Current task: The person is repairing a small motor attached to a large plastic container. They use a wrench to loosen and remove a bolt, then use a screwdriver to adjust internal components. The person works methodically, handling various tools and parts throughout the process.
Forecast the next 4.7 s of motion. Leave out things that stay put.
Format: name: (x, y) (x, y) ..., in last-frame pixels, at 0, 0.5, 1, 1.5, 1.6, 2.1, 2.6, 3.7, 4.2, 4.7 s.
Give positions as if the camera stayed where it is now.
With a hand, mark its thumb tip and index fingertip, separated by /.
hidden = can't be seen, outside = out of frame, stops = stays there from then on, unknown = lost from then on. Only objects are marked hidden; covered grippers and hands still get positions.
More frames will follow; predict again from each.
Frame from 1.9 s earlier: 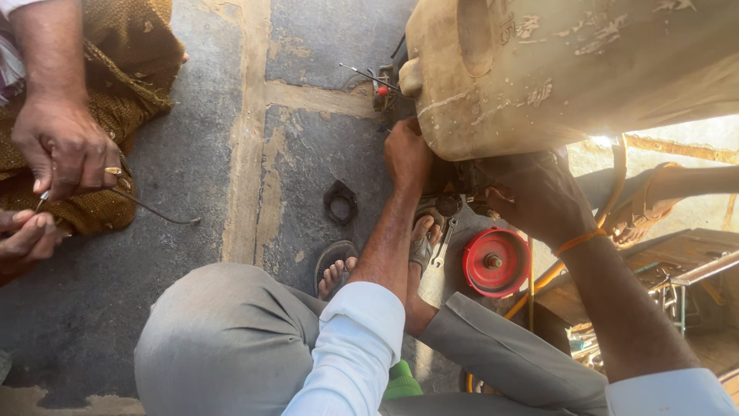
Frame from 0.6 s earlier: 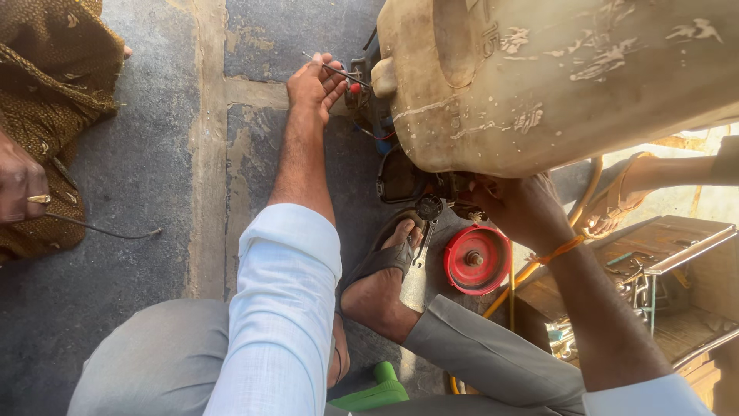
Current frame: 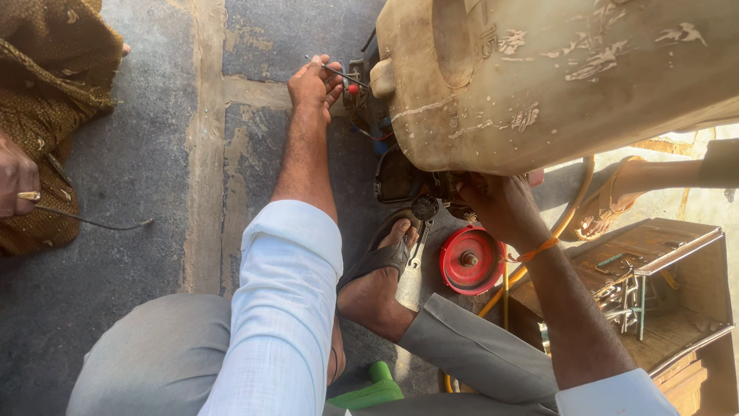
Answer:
left hand: (315, 60)/(328, 59) (313, 58)/(327, 57) (313, 58)/(325, 57) (310, 59)/(322, 56) (310, 58)/(322, 56) (304, 54)/(318, 55) (306, 59)/(320, 60) (308, 58)/(320, 61) (308, 57)/(320, 59) (288, 65)/(288, 87)
right hand: (463, 189)/(463, 167) (468, 194)/(458, 168) (471, 195)/(457, 169) (469, 203)/(458, 170) (473, 202)/(459, 171) (462, 204)/(456, 174) (470, 205)/(458, 173) (466, 202)/(457, 170) (471, 200)/(468, 178) (456, 191)/(460, 156)

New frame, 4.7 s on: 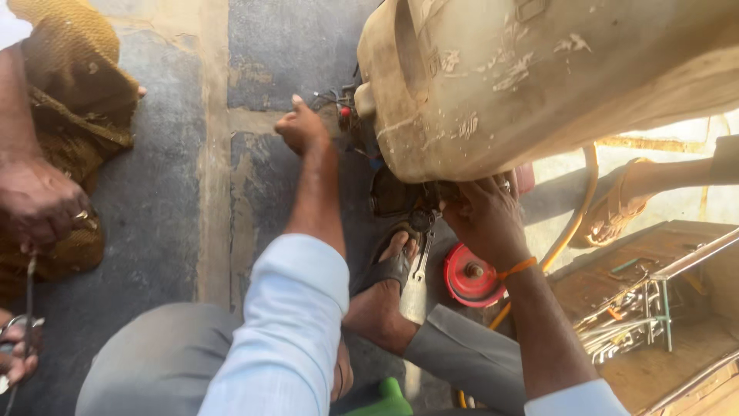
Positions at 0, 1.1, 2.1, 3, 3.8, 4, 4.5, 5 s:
left hand: (294, 95)/(295, 114) (426, 153)/(406, 133) (429, 152)/(410, 131) unknown
right hand: (445, 198)/(447, 165) (442, 197)/(444, 177) (436, 212)/(438, 166) stops

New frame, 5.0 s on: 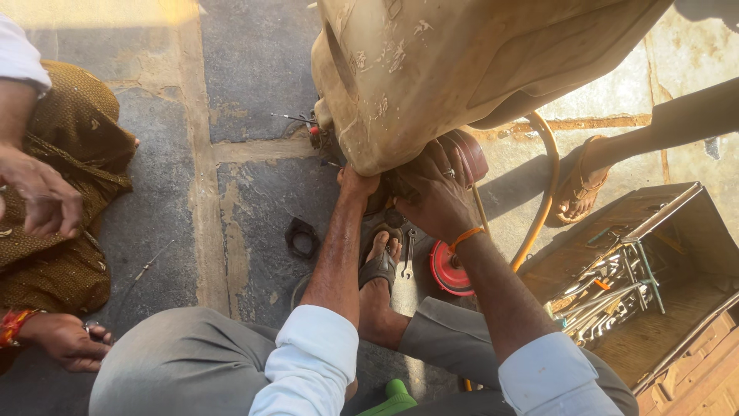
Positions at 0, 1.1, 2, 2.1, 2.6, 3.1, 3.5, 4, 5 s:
small steel wrench: (410, 254) (419, 261) (414, 193) (410, 193) (408, 187) (414, 191) (421, 193) (412, 194) (413, 199)
right hand: (399, 204)/(395, 170) (416, 277)/(428, 274) (427, 200)/(426, 196) (424, 197)/(423, 190) (410, 190)/(416, 181) (430, 190)/(420, 190) (436, 191)/(427, 193) (422, 193)/(416, 203) (422, 198)/(419, 187)

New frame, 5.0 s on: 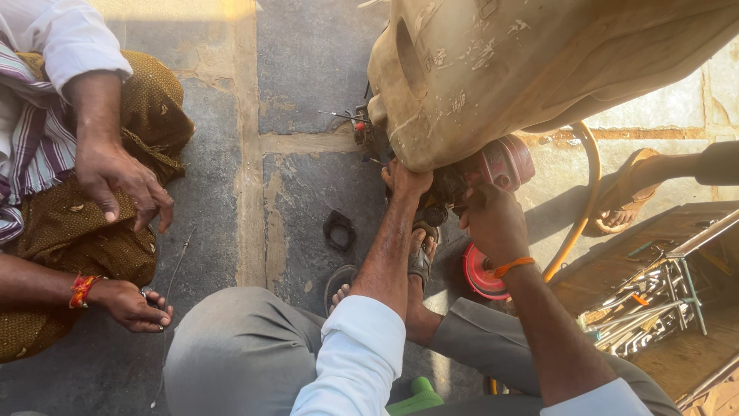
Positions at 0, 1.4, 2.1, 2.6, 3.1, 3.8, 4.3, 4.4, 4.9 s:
small steel wrench: (464, 194) (465, 193) (472, 185) (463, 184) (456, 191) (454, 183) (464, 182) (465, 188) (524, 170)
right hand: (471, 194)/(467, 184) (476, 188)/(468, 194) (486, 183)/(474, 189) (466, 186)/(466, 183) (463, 184)/(459, 180) (450, 191)/(458, 206) (476, 179)/(469, 182) (474, 185)/(469, 194) (548, 184)/(533, 211)

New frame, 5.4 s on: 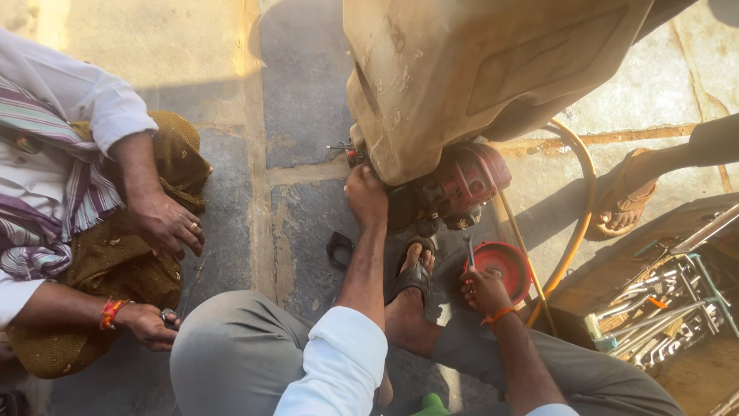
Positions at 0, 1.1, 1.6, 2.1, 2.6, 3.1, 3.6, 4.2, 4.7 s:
beige plastic sprayer tank with motor: (468, 79) (462, 160) (475, 118) (483, 93) (470, 98) stops
small steel wrench: (471, 257) (436, 259) (394, 262) (465, 253) (465, 255) (444, 250) (445, 231) (465, 208) hidden
black throttle cable with metal tip: (339, 148) hidden hidden (459, 208) (467, 218) (428, 224) stops
left hand: (372, 168)/(369, 165) (381, 103)/(333, 69) unknown
right hand: (470, 266)/(462, 278) (442, 244)/(439, 237) (401, 252)/(392, 237) (464, 231)/(463, 223) (470, 235)/(456, 234) (449, 218)/(441, 219) (452, 213)/(442, 214) (472, 204)/(462, 202) (447, 191)/(442, 191)

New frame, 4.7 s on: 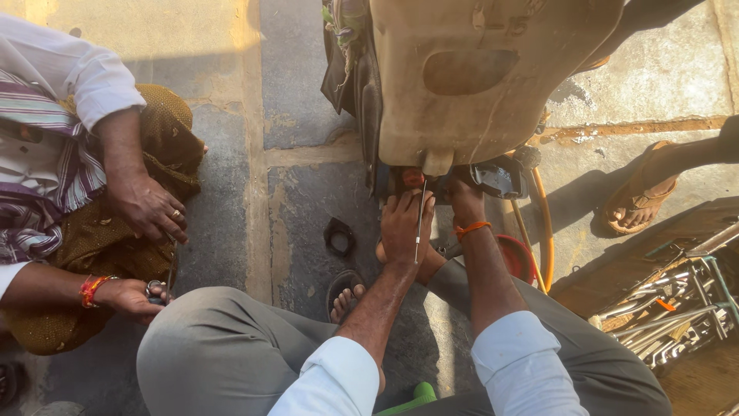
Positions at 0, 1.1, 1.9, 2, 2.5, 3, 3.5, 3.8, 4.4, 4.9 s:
small steel wrench: hidden (436, 213) (474, 180) (473, 184) (455, 196) (438, 208) (428, 214) (426, 215) hidden hidden
black throttle cable with metal tip: (420, 217) (420, 217) (420, 217) (420, 217) (420, 217) (420, 217) (420, 217) (420, 217) (420, 217) (400, 232)
left hand: (435, 201)/(427, 194) (425, 191)/(416, 181) (386, 217)/(384, 212) (388, 217)/(386, 213) (397, 223)/(388, 218) (392, 220)/(385, 218) (386, 217)/(382, 215) (385, 217)/(382, 217) stops
right hand: (451, 183)/(446, 181) (441, 203)/(441, 202) (458, 184)/(456, 183) (490, 183)/(487, 185) (442, 223)/(456, 190) (448, 213)/(452, 201) (445, 200)/(435, 207) (448, 205)/(434, 206) (427, 213)/(420, 226) (406, 218)/(400, 220)

